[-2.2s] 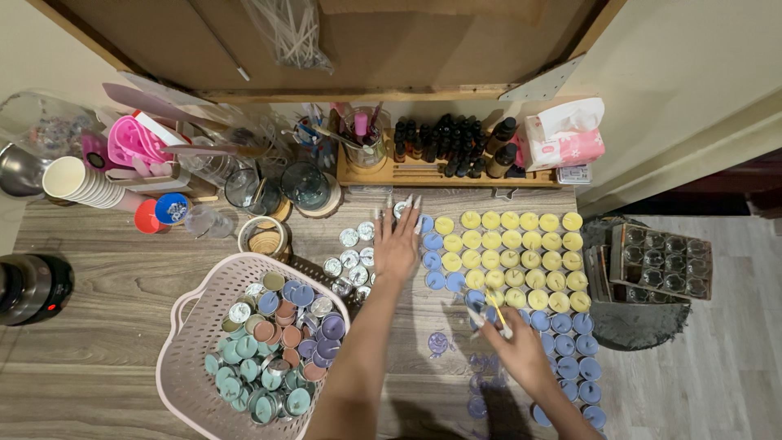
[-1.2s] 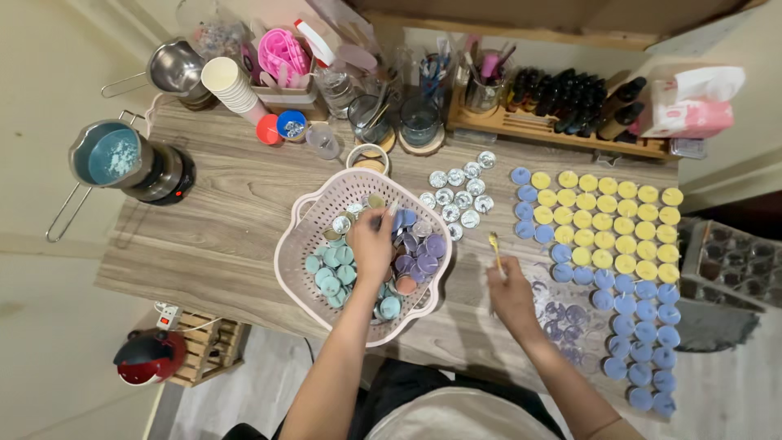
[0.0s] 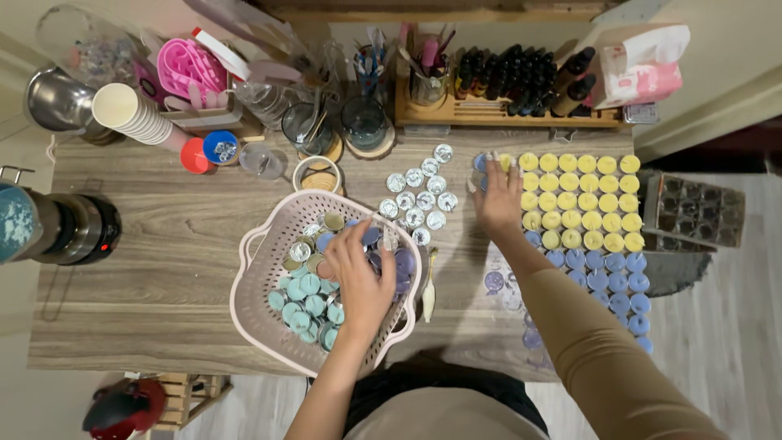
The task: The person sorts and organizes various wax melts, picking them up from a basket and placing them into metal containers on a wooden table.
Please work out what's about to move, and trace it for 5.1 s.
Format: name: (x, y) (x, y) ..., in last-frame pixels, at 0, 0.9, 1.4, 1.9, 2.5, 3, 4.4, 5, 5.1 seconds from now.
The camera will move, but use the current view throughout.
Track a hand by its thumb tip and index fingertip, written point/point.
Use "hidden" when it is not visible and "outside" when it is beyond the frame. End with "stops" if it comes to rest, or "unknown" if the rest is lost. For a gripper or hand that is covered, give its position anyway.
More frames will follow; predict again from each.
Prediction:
blue tealight candle: hidden hidden hidden hidden (409, 221) (382, 228) (394, 235) (397, 229) (400, 229)
left hand: (385, 248)/(366, 220) (419, 209)/(407, 184) (404, 217)/(390, 190) (373, 208)/(361, 188) (396, 209)/(418, 206) (367, 217)/(389, 210) (380, 223)/(400, 217) (384, 216)/(406, 211) (389, 216)/(408, 209)
right hand: (473, 192)/(489, 161) (476, 182)/(476, 161) (477, 168)/(484, 159) (481, 157)/(484, 155) (469, 203)/(479, 192) (479, 217)/(486, 189) (477, 216)/(496, 211) (477, 225)/(498, 218) (478, 225)/(494, 208)

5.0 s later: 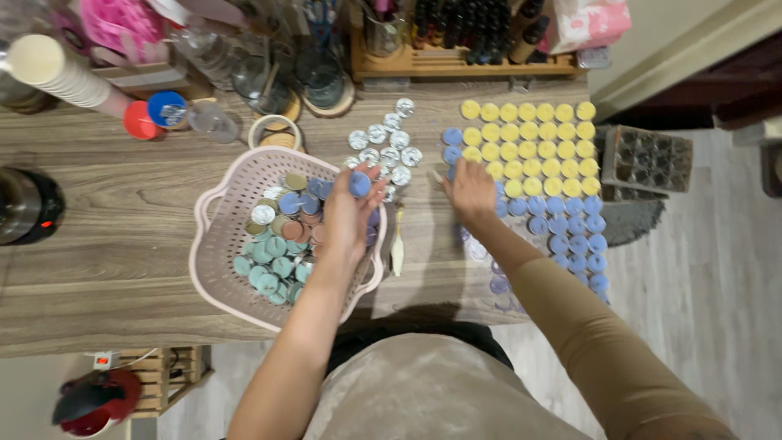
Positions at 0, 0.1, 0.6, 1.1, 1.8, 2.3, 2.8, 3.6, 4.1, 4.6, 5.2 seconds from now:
blue tealight candle: (359, 185) (362, 185) (366, 187) (376, 177) (382, 180) (401, 175) (383, 181) (383, 179) (382, 184) (381, 189) (381, 193)
blue tealight candle: (452, 137) (452, 137) (452, 144) (455, 141) (456, 157) (414, 179) (386, 195) (387, 193) (394, 209) (382, 206) (382, 210)
left hand: (345, 171)/(368, 167) (349, 171)/(371, 165) (352, 172)/(373, 168) (364, 162)/(384, 160) (369, 164)/(390, 162) (384, 161)/(414, 158) (369, 163)/(394, 156) (371, 166)/(395, 163) (384, 167)/(408, 169) (369, 175)/(390, 172) (367, 179)/(389, 174)
right hand: (443, 183)/(463, 174) (444, 182)/(459, 165) (450, 165)/(464, 131) (445, 152)/(467, 125) (467, 156)/(471, 127) (430, 199)/(431, 174) (449, 166)/(474, 154) (452, 164)/(454, 134) (410, 215)/(399, 182) (449, 181)/(472, 169) (450, 178)/(461, 159)

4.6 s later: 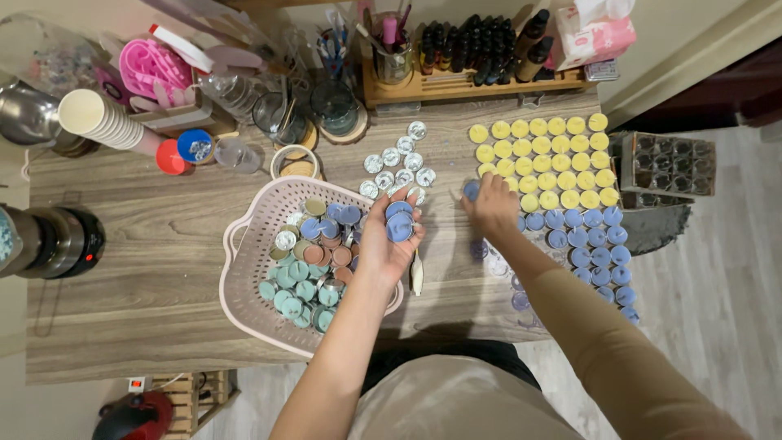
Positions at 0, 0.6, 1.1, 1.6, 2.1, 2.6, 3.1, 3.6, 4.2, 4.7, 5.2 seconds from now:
blue tealight candle: (398, 211) (398, 215) (397, 215) (393, 211) (399, 211) (400, 220) (399, 225) stops
blue tealight candle: (400, 229) (400, 233) (400, 231) (396, 227) (403, 227) (404, 237) (403, 241) stops
yellow tealight candle: (486, 170) (486, 170) (486, 170) (486, 170) (486, 170) (486, 170) (474, 158) stops
left hand: (385, 199)/(405, 194) (384, 203)/(405, 197) (385, 202)/(407, 196) (380, 199)/(402, 194) (385, 200)/(409, 193) (387, 207)/(409, 203) (387, 213)/(410, 207) (386, 216)/(409, 211) (392, 216)/(412, 211) (388, 213)/(410, 208) (385, 214)/(408, 209)
right hand: (463, 199)/(485, 186) (464, 196)/(473, 177) (462, 201)/(471, 186) (457, 214)/(475, 178) (466, 212)/(472, 184) (463, 208)/(474, 185) (458, 205)/(482, 169) (464, 205)/(492, 180) stops

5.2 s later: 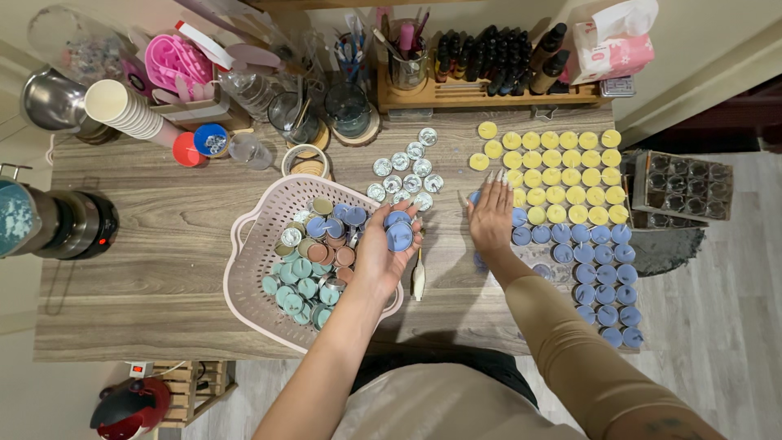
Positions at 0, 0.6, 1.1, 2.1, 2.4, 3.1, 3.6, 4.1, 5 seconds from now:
blue tealight candle: (400, 237) (409, 238) (404, 238) (404, 231) (405, 228) (366, 246) (374, 241) (389, 237) (440, 238)
blue tealight candle: (474, 198) (473, 197) (475, 197) (462, 211) (441, 214) (367, 259) (374, 254) (390, 251) (435, 252)
left hand: (386, 207)/(409, 203) (397, 209)/(418, 205) (393, 208)/(412, 206) (390, 201)/(415, 199) (385, 193)/(408, 191) (356, 218)/(373, 214) (365, 212)/(381, 207) (384, 205)/(398, 204) (440, 207)/(454, 209)
right hand: (470, 201)/(491, 182) (469, 202)/(487, 183) (467, 204)/(489, 181) (457, 220)/(464, 200) (435, 233)/(459, 193) (494, 232)/(530, 209) (512, 267)/(541, 245) (551, 324)/(589, 337) (555, 335)/(553, 367)

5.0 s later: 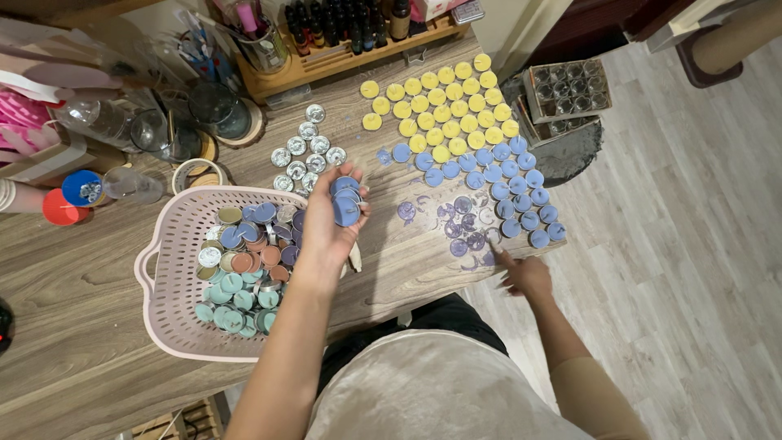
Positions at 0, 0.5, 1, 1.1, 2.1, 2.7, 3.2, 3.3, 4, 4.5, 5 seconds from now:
pink plastic basket of tealights: (230, 274) (230, 274) (230, 274) (230, 274) (230, 274) (230, 274) (230, 274) (230, 274) (230, 274) (246, 267) (245, 271)
blue tealight candle: (346, 199) (347, 199) (355, 198) (356, 196) (367, 200) (371, 215) (362, 203) (351, 202) hidden hidden hidden
blue tealight candle: (347, 214) (349, 214) (356, 213) (357, 212) (366, 214) (368, 229) (361, 218) (349, 217) (223, 288) hidden hidden
blue tealight candle: (556, 231) (550, 227) (559, 231) (560, 230) (540, 226) (556, 233) (572, 241) (525, 178) (230, 246) hidden hidden
blue tealight candle: hidden hidden hidden hidden hidden hidden hidden hidden (501, 221) (501, 221) (547, 208)
left hand: (332, 169)/(349, 167) (334, 170)/(351, 167) (343, 169)/(359, 166) (347, 169)/(364, 167) (354, 169)/(372, 171) (364, 185)/(380, 184) (354, 172)/(372, 171) (337, 172)/(356, 172) (189, 274)/(195, 268) (177, 235)/(198, 222) (294, 223)/(257, 198)
right hand: (499, 252)/(508, 280) (531, 224)/(572, 222) (549, 225)/(568, 222) (545, 226)/(566, 224) (522, 226)/(557, 217) (556, 229)/(567, 245) (573, 229)/(569, 242) (519, 184)/(513, 192) (233, 236)/(241, 239) (242, 197)/(244, 194) (557, 205)/(586, 195)

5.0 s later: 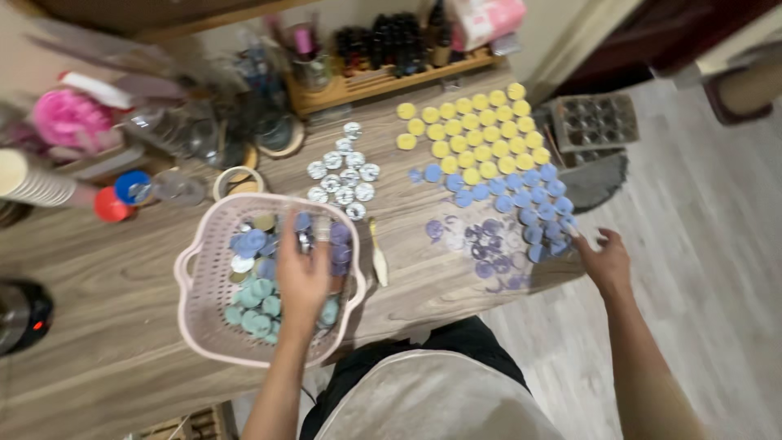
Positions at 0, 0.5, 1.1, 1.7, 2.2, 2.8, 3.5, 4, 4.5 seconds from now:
blue tealight candle: (566, 242) (597, 235) (607, 230) (617, 225) (613, 226) (540, 188) (303, 230) hidden hidden
blue tealight candle: (558, 246) (561, 246) (564, 247) hidden hidden (414, 225) (275, 226) hidden hidden
left hand: (323, 237)/(290, 210) (559, 269)/(570, 225) (566, 259)/(580, 226) (572, 249)/(583, 226) (580, 245)/(592, 220) (425, 219)/(415, 211) (271, 231)/(260, 213) (269, 233)/(252, 212) (263, 230)/(257, 222)
right hand: (575, 239)/(604, 231) (568, 236)/(585, 229) (590, 234)/(599, 219) (592, 222)/(585, 213) (594, 224)/(586, 215) (500, 189)/(504, 183) (321, 239)/(321, 221) (300, 228)/(300, 206) (313, 216)/(310, 212)

